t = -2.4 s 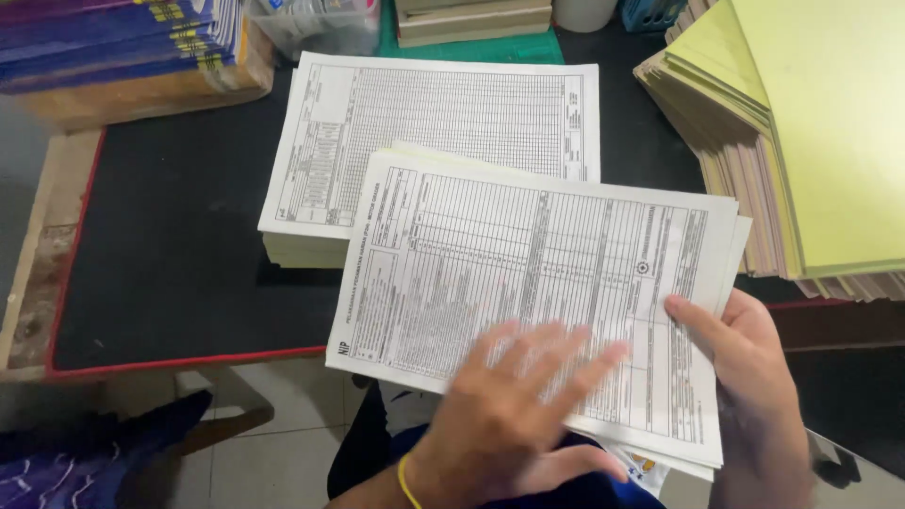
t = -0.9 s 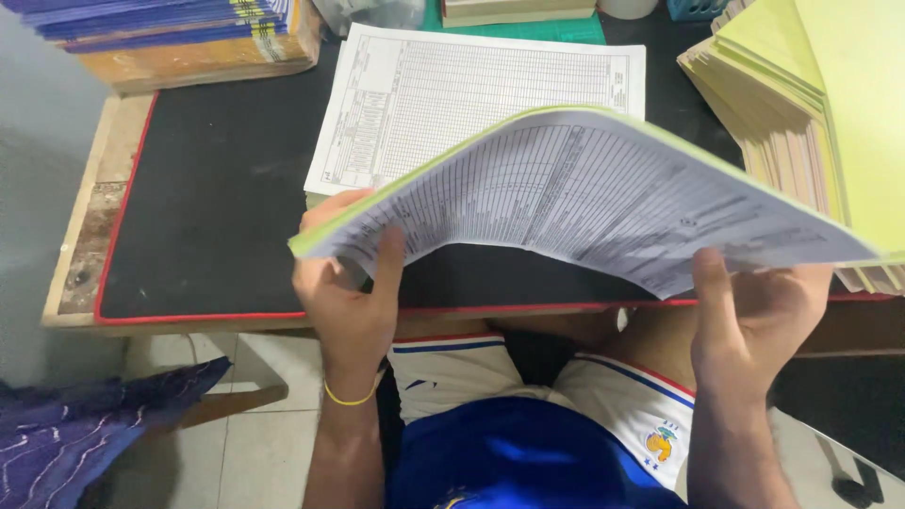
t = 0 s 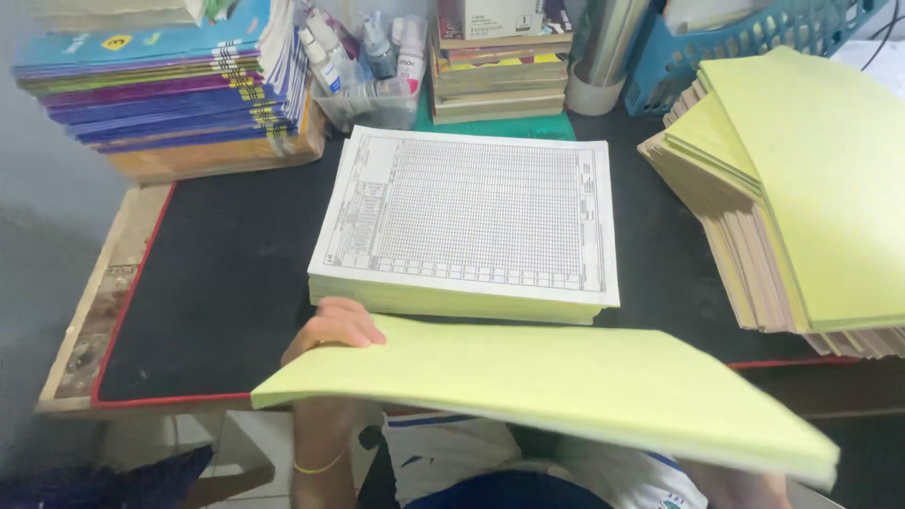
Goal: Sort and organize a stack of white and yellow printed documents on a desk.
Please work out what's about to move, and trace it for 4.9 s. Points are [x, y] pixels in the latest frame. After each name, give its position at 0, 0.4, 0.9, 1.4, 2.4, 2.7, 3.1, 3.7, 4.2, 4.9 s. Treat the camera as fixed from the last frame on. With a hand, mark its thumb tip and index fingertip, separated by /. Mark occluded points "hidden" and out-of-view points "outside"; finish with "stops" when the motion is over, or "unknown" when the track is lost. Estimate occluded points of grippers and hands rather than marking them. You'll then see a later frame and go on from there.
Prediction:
bundle of white and yellow forms: [544, 379] [491, 416] [531, 443] [574, 343] [562, 268] [553, 266] [545, 272] [548, 283] [496, 289] [806, 197]
left hand: [350, 364]/[367, 343] [352, 400]/[371, 401] [363, 404]/[369, 393] [380, 404]/[371, 404] [412, 307]/[369, 262] [412, 308]/[375, 267] [415, 302]/[376, 266] [420, 302]/[368, 260] [403, 300]/[374, 275] [837, 61]/[814, 58]
right hand: [706, 363]/[657, 372] [660, 371]/[607, 362] [645, 422]/[630, 415] [724, 397]/[729, 376] [684, 302]/[726, 271] [683, 301]/[719, 268] [683, 313]/[721, 284] [678, 313]/[708, 277] [711, 305]/[707, 271] outside

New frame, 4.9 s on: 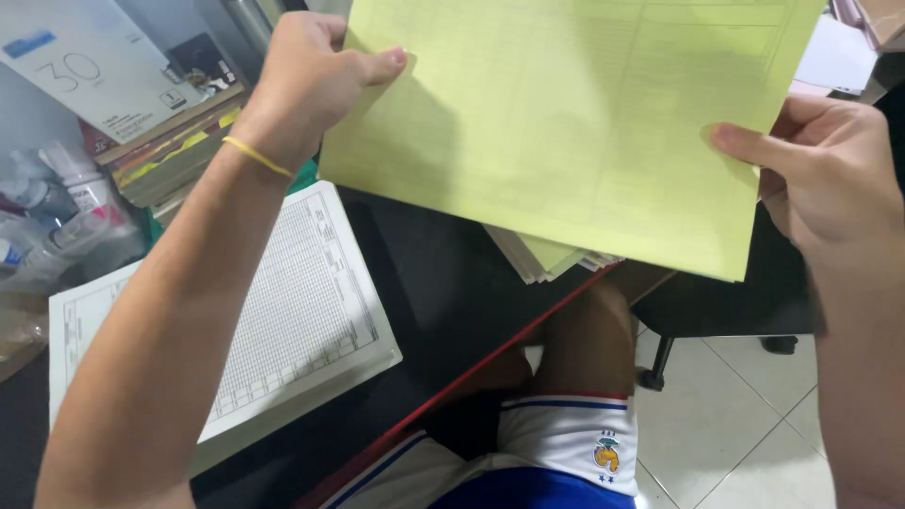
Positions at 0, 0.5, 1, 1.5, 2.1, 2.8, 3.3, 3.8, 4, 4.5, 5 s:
bundle of white and yellow forms: [566, 113] [539, 111] [533, 128] [529, 128] [536, 130] [559, 128] [553, 112] stops
sheaf of forms with grid-printed top sheet: [276, 318] [276, 318] [276, 318] [276, 318] [276, 318] [276, 318] [276, 318] [276, 318] [276, 318] [211, 322] [206, 323]
left hand: [406, 61]/[393, 62] [449, 50]/[438, 54] [447, 51]/[436, 55] [452, 47]/[441, 49] [454, 43]/[446, 39] [438, 176]/[499, 83] [475, 152]/[478, 106] [372, 384]/[304, 359] [381, 370]/[319, 349] [286, 331]/[284, 340] [255, 331]/[245, 350]
right hand: [711, 133]/[718, 105] [680, 102]/[681, 79] [713, 99]/[751, 51] [651, 202]/[661, 171] [649, 198]/[661, 193] [646, 198]/[662, 194] [648, 163]/[658, 168] [482, 318]/[458, 286] [367, 300]/[354, 257] [366, 286]/[353, 247] [327, 287]/[317, 262]

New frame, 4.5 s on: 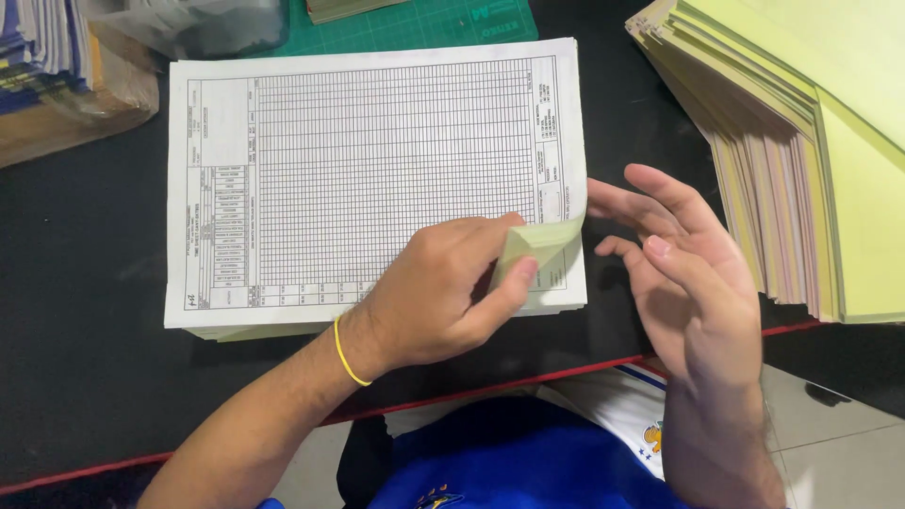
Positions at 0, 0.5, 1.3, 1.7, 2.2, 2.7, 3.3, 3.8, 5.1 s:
left hand: [528, 266]/[510, 271] [505, 260]/[475, 275] [547, 316]/[494, 157] [555, 298]/[525, 196] [481, 294]/[495, 191] [424, 209]/[405, 168] [464, 239]/[456, 204] [455, 246]/[451, 205] [519, 296]/[481, 254]
right hand: [651, 246]/[629, 172] [605, 228]/[564, 170] [559, 261]/[528, 214] [577, 260]/[560, 222] [582, 274]/[556, 224] [572, 271]/[561, 190] [554, 261]/[578, 170] [542, 244]/[528, 242] [580, 232]/[559, 255]

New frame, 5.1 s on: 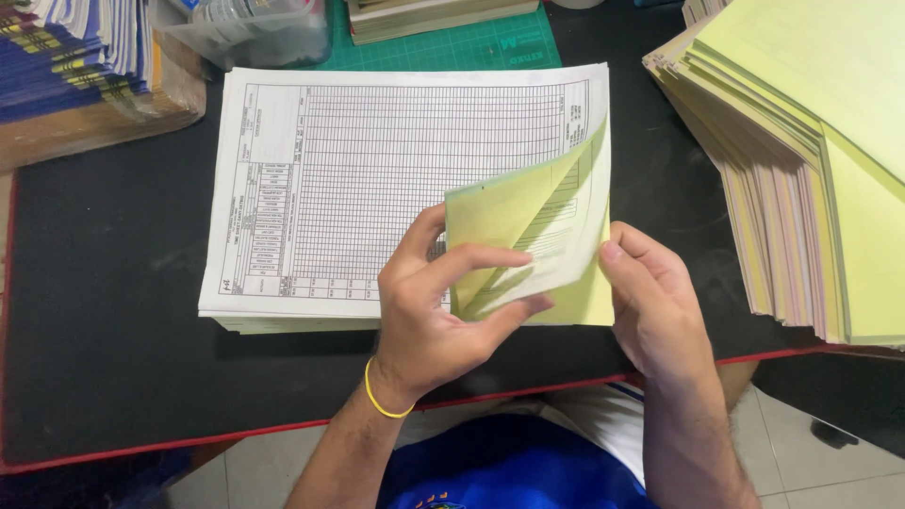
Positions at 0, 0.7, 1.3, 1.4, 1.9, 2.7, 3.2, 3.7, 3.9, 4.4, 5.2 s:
left hand: [550, 300]/[520, 258] [481, 245]/[437, 185] [485, 258]/[560, 234] [480, 263]/[569, 255] [574, 329]/[543, 218] [503, 274]/[562, 247] [484, 258]/[474, 221] [554, 292]/[550, 224] [477, 310]/[520, 196] [488, 256]/[508, 213] [546, 288]/[526, 218]
right hand: [606, 247]/[585, 268] [591, 252]/[594, 276] [598, 275]/[627, 163] [601, 274]/[622, 162] [604, 275]/[621, 162] [596, 278]/[619, 171] [606, 285]/[619, 175] [604, 291]/[625, 172] [604, 289]/[621, 171] [603, 289]/[624, 173] [591, 286]/[602, 199]

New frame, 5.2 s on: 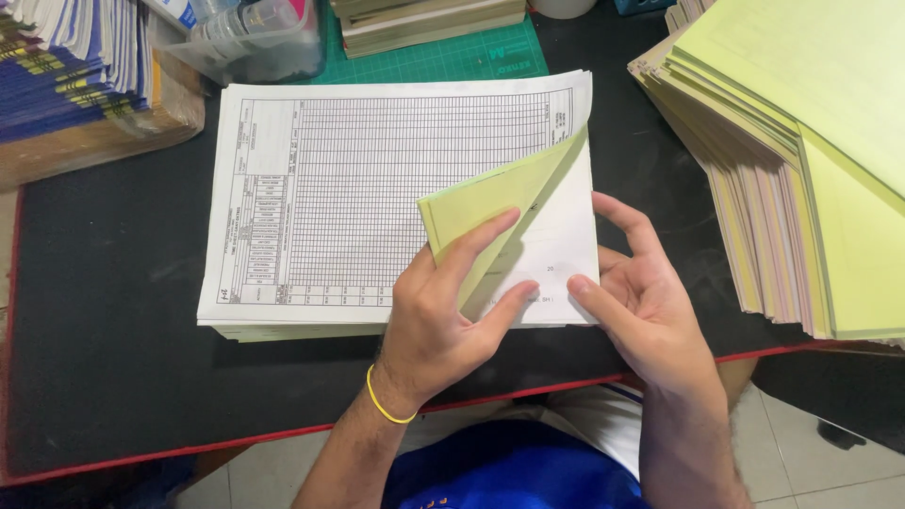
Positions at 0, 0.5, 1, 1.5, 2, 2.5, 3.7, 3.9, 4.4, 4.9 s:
left hand: [532, 287]/[509, 219] [546, 306]/[512, 219] [558, 334]/[515, 216] [563, 309]/[533, 214] [474, 305]/[515, 220] [509, 262]/[458, 286] [503, 260]/[477, 277] [507, 260]/[468, 279] [551, 301]/[536, 239] [482, 302]/[511, 234]
right hand: [575, 285]/[585, 200] [568, 274]/[585, 298] [591, 260]/[572, 289] [594, 283]/[602, 179] [588, 284]/[612, 181] [577, 282]/[563, 229] [582, 284]/[584, 212] [579, 285]/[583, 213] [593, 288]/[603, 192] [589, 292]/[610, 179]

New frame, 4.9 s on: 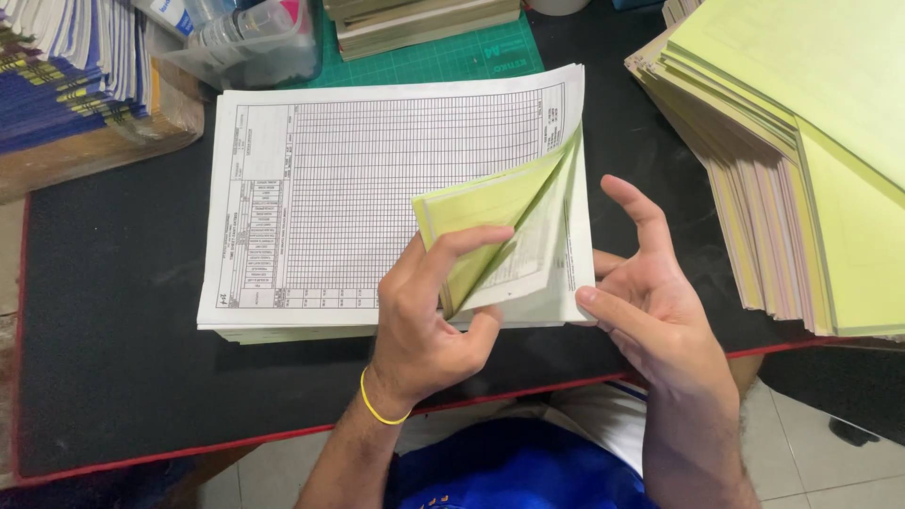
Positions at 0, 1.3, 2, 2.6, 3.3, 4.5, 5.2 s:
left hand: [477, 306]/[503, 237] [531, 287]/[503, 227] [538, 287]/[505, 220] [506, 265]/[498, 220] [490, 294]/[521, 232] [468, 252]/[477, 267] [495, 256]/[489, 267]
right hand: [583, 294]/[605, 179] [565, 282]/[580, 201] [578, 272]/[580, 296] [585, 275]/[546, 271] [588, 287]/[595, 182] [576, 242]/[556, 246] [575, 220]/[545, 226]

